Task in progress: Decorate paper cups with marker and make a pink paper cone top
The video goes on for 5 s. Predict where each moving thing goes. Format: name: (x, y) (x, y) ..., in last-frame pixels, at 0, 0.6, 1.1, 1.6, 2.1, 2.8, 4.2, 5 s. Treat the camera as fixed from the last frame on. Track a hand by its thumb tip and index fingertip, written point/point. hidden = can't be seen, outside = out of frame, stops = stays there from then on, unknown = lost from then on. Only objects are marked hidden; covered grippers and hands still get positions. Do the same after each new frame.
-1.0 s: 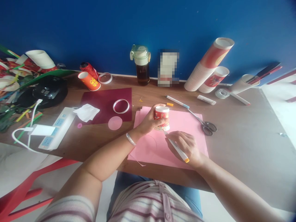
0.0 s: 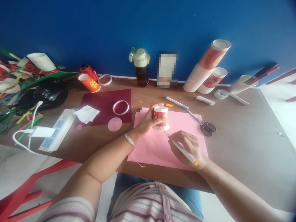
left hand: (165, 119)/(163, 106) (165, 118)/(162, 105) (164, 118)/(162, 105) (160, 116)/(162, 105) (161, 117)/(163, 106) (161, 115)/(163, 106) (161, 113)/(166, 105) (170, 127)/(166, 102)
right hand: (171, 140)/(169, 141) (169, 142)/(165, 140) (170, 141)/(167, 140) (170, 140)/(168, 139) (169, 141)/(167, 139) (170, 142)/(167, 140) (172, 138)/(169, 136) (175, 135)/(171, 131)

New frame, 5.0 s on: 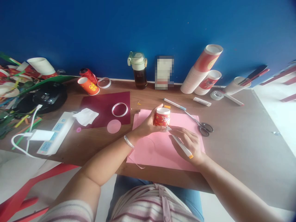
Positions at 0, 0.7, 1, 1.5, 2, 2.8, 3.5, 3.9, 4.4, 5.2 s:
white marker with orange end: (182, 146) (185, 146) (186, 146) (184, 149) (180, 150) stops
left hand: (168, 128)/(164, 104) (162, 123)/(167, 111) (162, 118)/(166, 111) (160, 115)/(164, 110) (163, 117)/(164, 112) stops
right hand: (173, 136)/(169, 132) (173, 136)/(170, 131) (174, 136)/(171, 132) (173, 137)/(171, 136) (170, 138)/(168, 138) (170, 138)/(167, 137) (172, 137)/(168, 138) (171, 139)/(168, 140) (171, 138)/(167, 137) (171, 138)/(169, 140)

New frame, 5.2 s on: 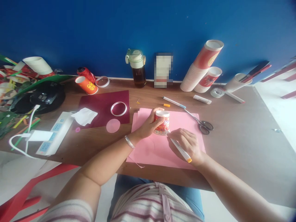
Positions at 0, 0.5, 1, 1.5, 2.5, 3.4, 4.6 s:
left hand: (164, 117)/(164, 112) (163, 116)/(163, 112) (159, 113)/(162, 108) (162, 117)/(163, 110) stops
right hand: (171, 137)/(169, 139) (172, 137)/(169, 138) (170, 138)/(166, 137) (171, 138)/(168, 136) (171, 137)/(166, 133) (171, 137)/(167, 136) (170, 137)/(167, 137)

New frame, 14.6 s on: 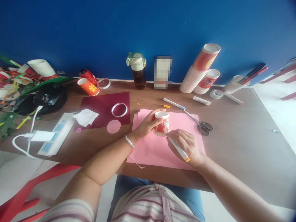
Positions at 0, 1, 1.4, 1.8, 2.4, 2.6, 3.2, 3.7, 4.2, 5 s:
left hand: (163, 118)/(165, 111) (163, 118)/(165, 111) (162, 118)/(164, 111) (163, 118)/(165, 111) (162, 118)/(165, 111) (162, 118)/(165, 111) (158, 113)/(162, 106) (161, 117)/(164, 109) (162, 118)/(164, 110) (163, 119)/(164, 111)

